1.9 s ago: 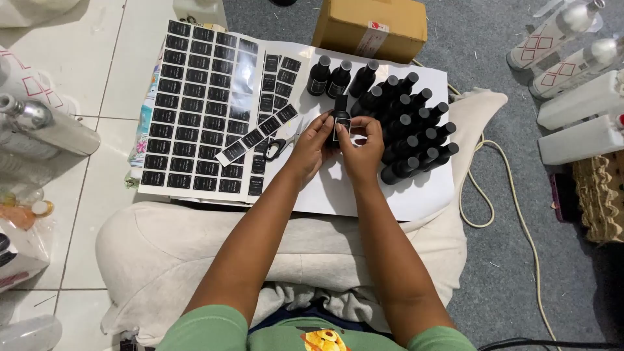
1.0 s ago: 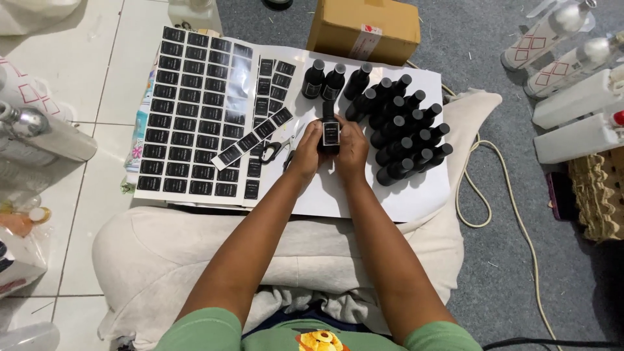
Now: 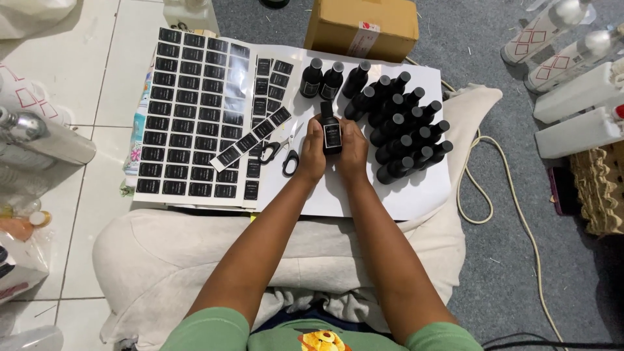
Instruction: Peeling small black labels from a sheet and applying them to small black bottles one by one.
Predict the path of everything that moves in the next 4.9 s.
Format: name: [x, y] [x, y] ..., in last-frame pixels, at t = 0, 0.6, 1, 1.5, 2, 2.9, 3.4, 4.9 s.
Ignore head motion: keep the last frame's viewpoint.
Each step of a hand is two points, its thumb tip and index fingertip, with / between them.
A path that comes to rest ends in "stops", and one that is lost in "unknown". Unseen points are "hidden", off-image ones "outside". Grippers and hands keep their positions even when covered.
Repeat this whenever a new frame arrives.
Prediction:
small black bottle with label: [331, 131] [327, 129] [328, 128] [328, 131] [329, 130] [332, 133] [316, 120] [330, 128]
left hand: [314, 123]/[336, 123] [307, 121]/[334, 121] [312, 118]/[336, 122] [309, 121]/[335, 123] [312, 119]/[335, 125] [315, 120]/[337, 123] [301, 108]/[327, 116] [318, 117]/[333, 116]
right hand: [351, 126]/[327, 120] [339, 125]/[325, 125] [343, 123]/[326, 126] [347, 123]/[329, 123] [343, 123]/[328, 124] [347, 122]/[330, 124] [326, 135]/[325, 114] [340, 124]/[329, 127]

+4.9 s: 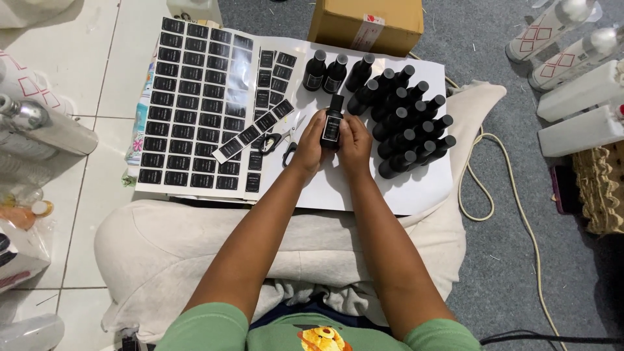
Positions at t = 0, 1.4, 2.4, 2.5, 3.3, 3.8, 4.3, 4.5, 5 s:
left hand: [320, 113]/[336, 112] [317, 112]/[326, 105] stops
right hand: [343, 120]/[332, 123] [319, 132]/[337, 98] [335, 122]/[336, 105] [333, 123]/[337, 106] [338, 122]/[338, 105] [335, 125]/[339, 104] [339, 124]/[339, 105] [336, 123]/[338, 106] [341, 122]/[338, 107]

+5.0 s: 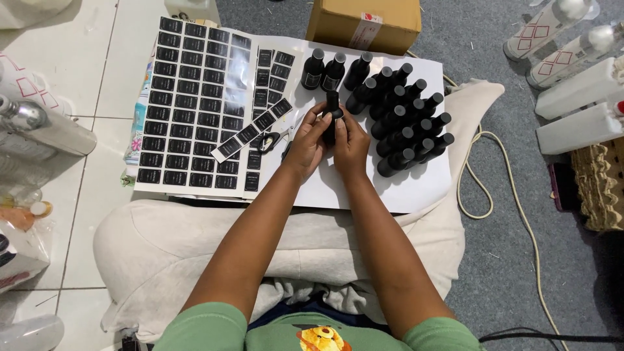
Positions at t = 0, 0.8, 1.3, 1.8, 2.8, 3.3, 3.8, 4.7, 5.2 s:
left hand: [328, 117]/[329, 105] [324, 109]/[332, 105] [327, 110]/[334, 108] [324, 109]/[331, 106] [302, 106]/[325, 108] stops
right hand: [340, 121]/[337, 105] [345, 118]/[340, 106] [337, 121]/[332, 111] [331, 124]/[329, 110] stops

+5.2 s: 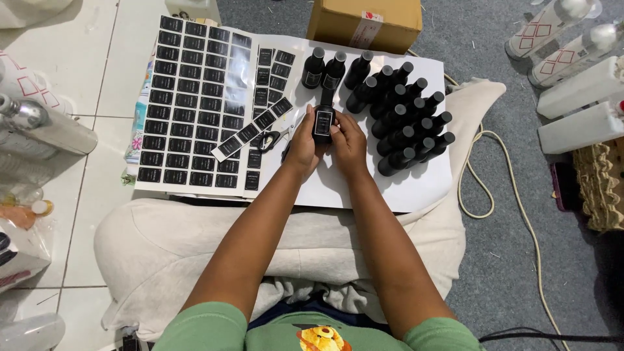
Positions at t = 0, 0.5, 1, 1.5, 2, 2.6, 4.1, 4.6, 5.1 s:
right hand: [332, 129]/[326, 112] [334, 127]/[326, 113] [338, 124]/[327, 113] [343, 122]/[329, 115] [343, 121]/[329, 115] [343, 119]/[330, 115] [343, 117]/[329, 124] [341, 116]/[329, 126] [337, 117]/[327, 122]

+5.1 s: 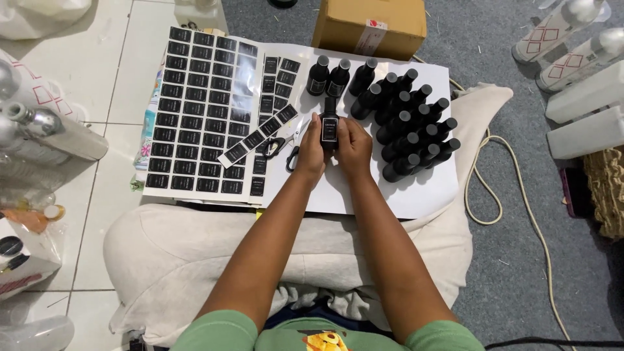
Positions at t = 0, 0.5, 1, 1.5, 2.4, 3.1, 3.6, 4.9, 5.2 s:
right hand: [341, 121]/[331, 126] [340, 121]/[331, 127] [338, 127]/[331, 123] [338, 130]/[330, 122] [333, 130]/[330, 119] [333, 134]/[329, 117] [328, 121]/[327, 122] [336, 122]/[328, 127] [339, 121]/[330, 130]

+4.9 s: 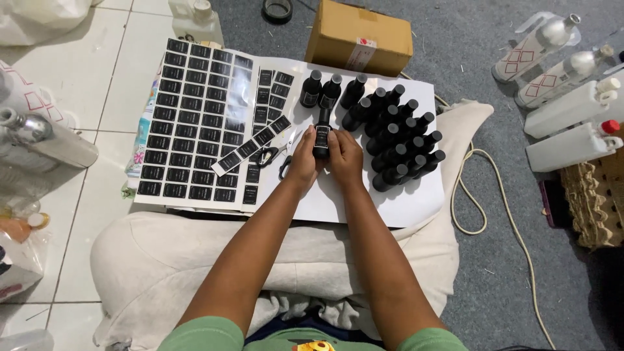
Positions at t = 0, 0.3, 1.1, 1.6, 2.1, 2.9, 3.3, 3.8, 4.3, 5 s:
left hand: [307, 127]/[324, 133] [312, 128]/[326, 132] [313, 128]/[329, 130] [322, 129]/[331, 122] [322, 131]/[329, 119] [327, 132]/[326, 118] [329, 131]/[327, 116] stops
right hand: [331, 134]/[323, 138] [334, 132]/[325, 141] [338, 133]/[328, 146] [339, 132]/[328, 141] [339, 135]/[335, 123] [329, 136]/[333, 120] [333, 138]/[335, 122] stops

